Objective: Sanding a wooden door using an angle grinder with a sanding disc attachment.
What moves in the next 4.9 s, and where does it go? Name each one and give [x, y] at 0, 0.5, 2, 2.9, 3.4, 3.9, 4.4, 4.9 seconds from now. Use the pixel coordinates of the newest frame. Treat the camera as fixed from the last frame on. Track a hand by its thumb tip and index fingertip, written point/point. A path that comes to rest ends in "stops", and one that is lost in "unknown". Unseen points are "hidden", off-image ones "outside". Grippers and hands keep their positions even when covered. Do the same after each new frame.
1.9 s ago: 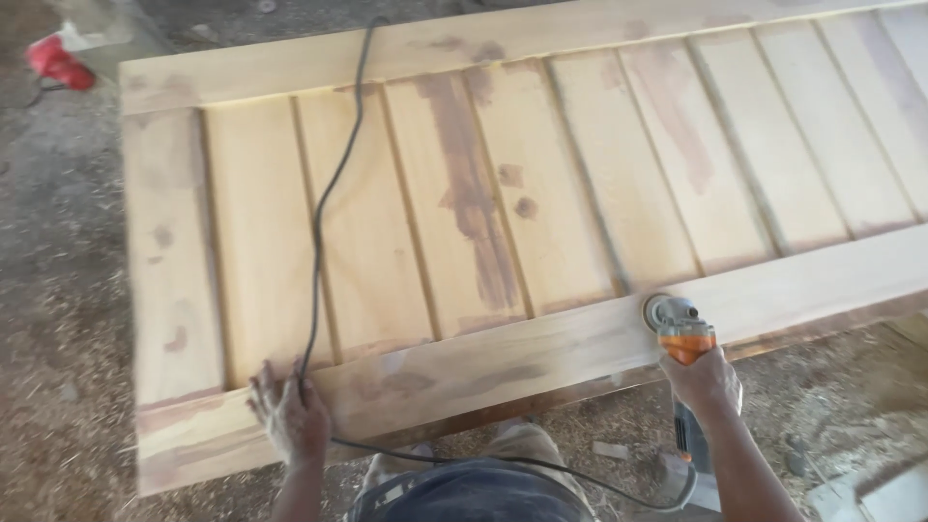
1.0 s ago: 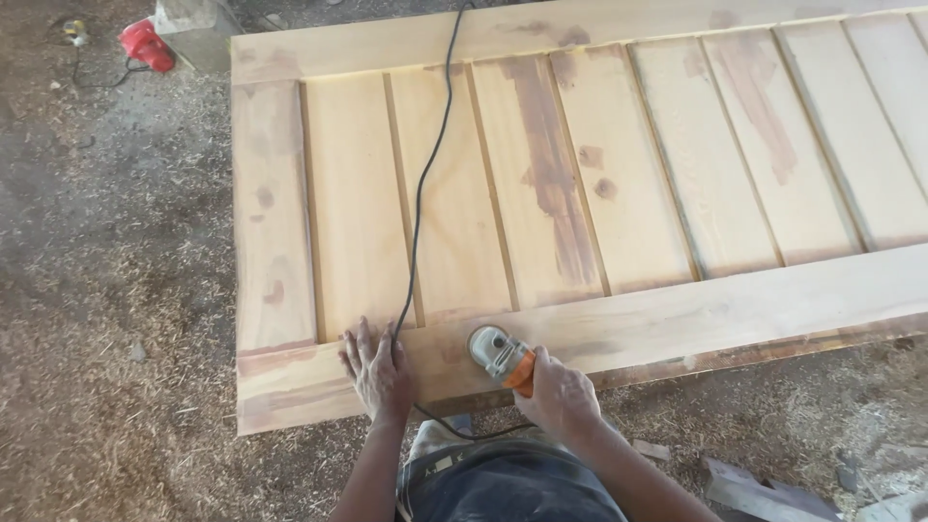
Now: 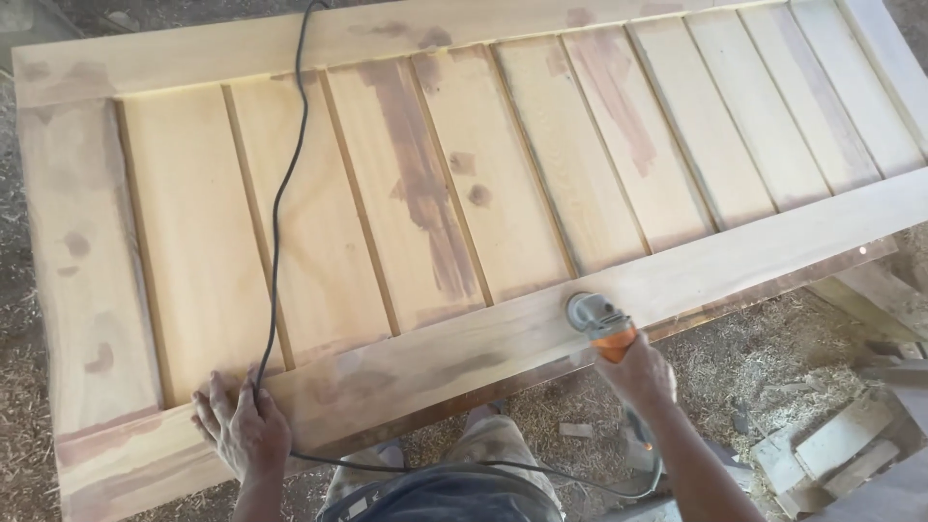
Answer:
orange and grey angle grinder: [615, 341] [640, 317] [343, 407] [570, 339] [421, 393] [205, 455] [172, 449] [222, 485]
black power cord: [273, 319] [276, 314] [220, 348] [253, 335] [191, 343] outside outside outside
left hand: [265, 389]/[254, 368] [269, 379]/[261, 362] [203, 407]/[201, 384] [243, 405]/[239, 374] [174, 389]/[196, 386] outside outside outside
right hand: [594, 356]/[630, 342] [618, 333]/[650, 329] [351, 424]/[366, 386] [543, 360]/[584, 356] [397, 412]/[446, 393] [191, 484]/[233, 446] [163, 471]/[195, 440] [204, 516]/[244, 478]

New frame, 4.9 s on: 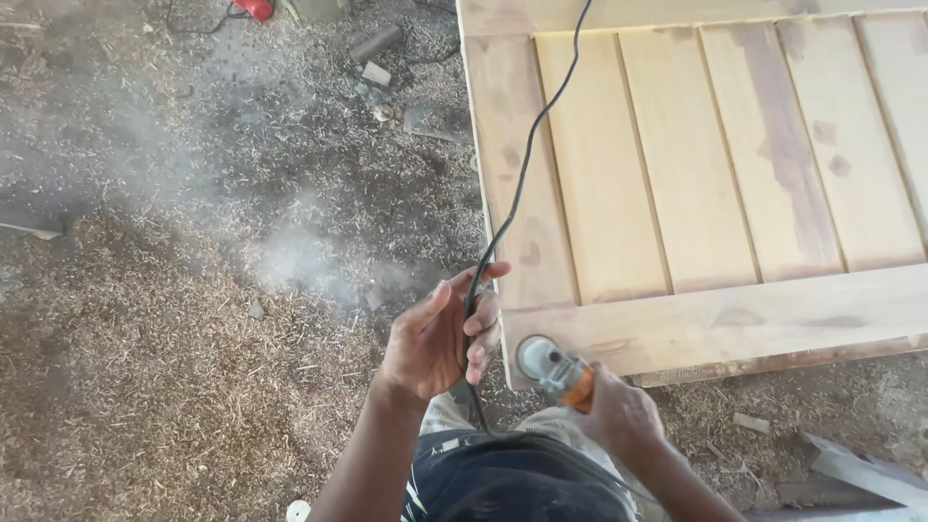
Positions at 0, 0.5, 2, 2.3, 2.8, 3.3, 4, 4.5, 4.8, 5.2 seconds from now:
orange and grey angle grinder: [577, 386] [568, 399] [603, 399] [628, 406] [651, 398] [707, 395] [549, 402] [661, 388] [739, 390] [835, 345]
black power cord: [476, 283] [519, 294] [542, 289] [543, 289] [542, 286] [543, 285] [535, 274] [578, 266] [627, 272] [643, 281]
left hand: [441, 278]/[507, 266] [487, 284]/[554, 281] [521, 277]/[576, 279] [523, 280]/[576, 280] [525, 275]/[579, 276] [533, 277]/[584, 278] [510, 276]/[562, 271] [559, 270]/[608, 273] [616, 280]/[654, 290] [641, 291]/[670, 293]
right hand: [568, 407]/[594, 384] [556, 418]/[582, 398] [593, 423]/[620, 397] [612, 420]/[641, 397] [639, 418]/[665, 397] [685, 414]/[720, 401] [546, 424]/[571, 396] [647, 407]/[677, 392] [720, 409]/[753, 400] [804, 358]/[841, 366]

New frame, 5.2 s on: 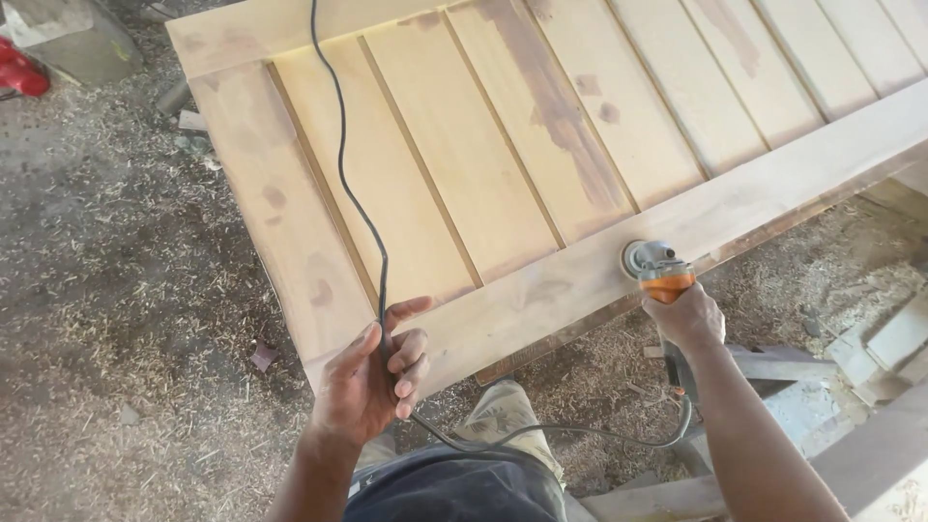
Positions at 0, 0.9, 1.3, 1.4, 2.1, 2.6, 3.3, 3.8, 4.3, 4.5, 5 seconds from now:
orange and grey angle grinder: [667, 284] [402, 381] [436, 360] [460, 346] [621, 284] [573, 288] [435, 405] [576, 370] [659, 321] [652, 313] [498, 369]
black power cord: [383, 304] [271, 323] [267, 310] [285, 300] [379, 284] [340, 289] [303, 289] [403, 288] [442, 297] [433, 295] [356, 303]
left hand: [369, 320]/[428, 304] [239, 334]/[320, 310] [235, 321]/[316, 295] [253, 315]/[334, 291] [362, 286]/[422, 269] [318, 296]/[384, 277] [275, 306]/[349, 287] [388, 289]/[442, 275] [436, 296]/[484, 286] [427, 299]/[475, 289] [338, 313]/[396, 301]
right hand: [644, 304]/[679, 301] [404, 407]/[426, 375] [435, 385]/[455, 354] [456, 372]/[477, 345] [607, 312]/[627, 291] [559, 309]/[586, 298] [430, 425]/[455, 391] [571, 392]/[596, 367] [643, 345]/[674, 324] [633, 335]/[668, 320] [495, 394]/[521, 371]

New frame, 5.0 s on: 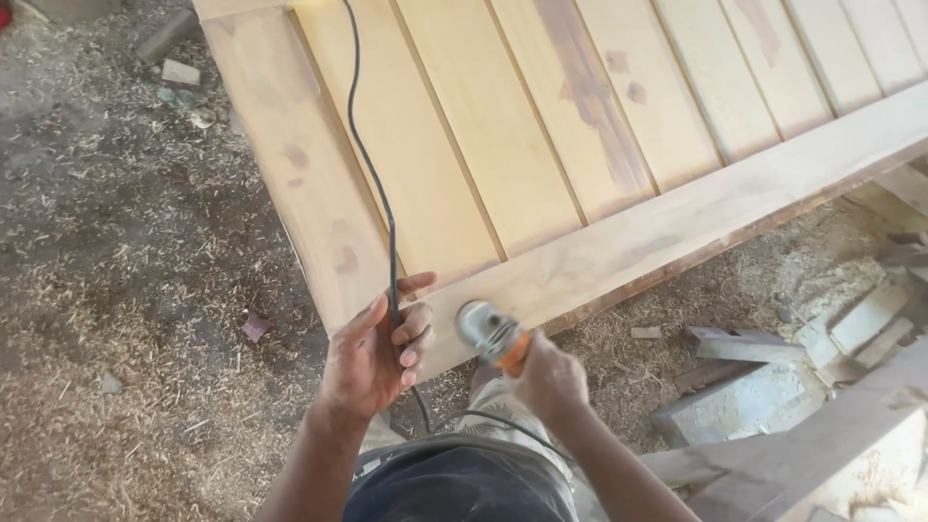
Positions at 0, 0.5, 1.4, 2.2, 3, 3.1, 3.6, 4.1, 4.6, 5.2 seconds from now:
orange and grey angle grinder: [512, 349] [525, 378] [620, 335] [604, 280] [442, 370] [467, 366] [590, 296] [670, 236] [555, 289] [631, 258]
black power cord: [393, 283] [404, 291] [487, 281] [369, 295] [363, 251] [377, 247] [419, 257] [407, 257] [414, 236] [437, 228]
left hand: [377, 292]/[431, 281] [388, 289]/[444, 278] [479, 278]/[516, 260] [379, 327]/[392, 334] [366, 270]/[375, 281] [378, 267]/[386, 279] [430, 274]/[438, 285] [422, 286]/[429, 297] [421, 262]/[427, 274] [444, 259]/[451, 271]
right hand: [510, 374]/[534, 352] [520, 403]/[542, 369] [613, 354]/[633, 327] [588, 303]/[615, 287] [452, 392]/[463, 354] [469, 386]/[486, 352] [593, 312]/[603, 295] [650, 262]/[674, 257] [560, 311]/[580, 294] [633, 280]/[644, 262]

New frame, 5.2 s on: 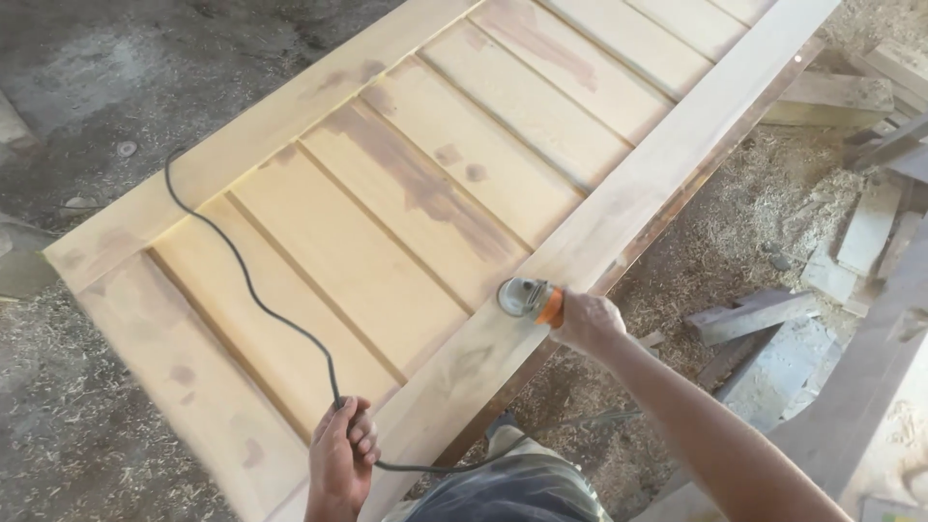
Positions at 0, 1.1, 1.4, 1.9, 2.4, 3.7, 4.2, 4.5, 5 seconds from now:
orange and grey angle grinder: [550, 306] [546, 353] [624, 260] [590, 308] [564, 356] [535, 347] [452, 388] [400, 414] [306, 461]
black power cord: [332, 374] [372, 375] [374, 384] [372, 391] [372, 386] [285, 458] [82, 518] [112, 466] [62, 360]
left hand: [350, 401]/[361, 408] [401, 393]/[410, 399] [403, 401]/[412, 407] [401, 403]/[410, 410] [400, 403]/[409, 410] [294, 488]/[321, 493] outside [101, 497]/[139, 481] [55, 310]/[82, 309]
right hand: [559, 327]/[564, 305] [565, 362]/[570, 342] [623, 285]/[638, 263] [594, 330]/[606, 310] [576, 368]/[578, 339] [536, 375]/[551, 343] unknown

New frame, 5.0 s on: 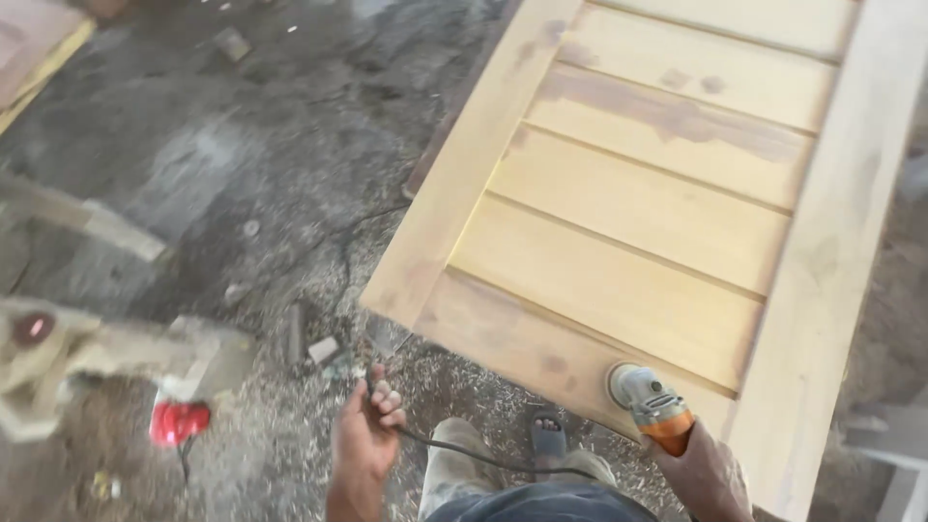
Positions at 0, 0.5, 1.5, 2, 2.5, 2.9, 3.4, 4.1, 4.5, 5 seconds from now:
orange and grey angle grinder: [667, 425] [578, 379] [465, 309] [472, 320] [465, 308] [442, 310] [448, 353] [450, 354] [433, 353] [469, 347]
black power cord: [392, 425] [360, 347] [384, 279] [374, 281] [376, 279] stops
left hand: [362, 381]/[380, 372] [354, 300]/[351, 307] [386, 298]/[388, 307] [381, 292]/[386, 299] [379, 285]/[388, 294] [380, 282]/[386, 283] [383, 279]/[394, 284] [381, 274]/[391, 281] stops
right hand: [644, 438]/[677, 425] [551, 388]/[592, 395] [441, 318]/[479, 324] [444, 327]/[482, 332] [436, 322]/[475, 322] [415, 326]/[452, 327] [426, 357]/[464, 365] [429, 361]/[466, 360] [415, 356]/[449, 359] [439, 358]/[474, 362]

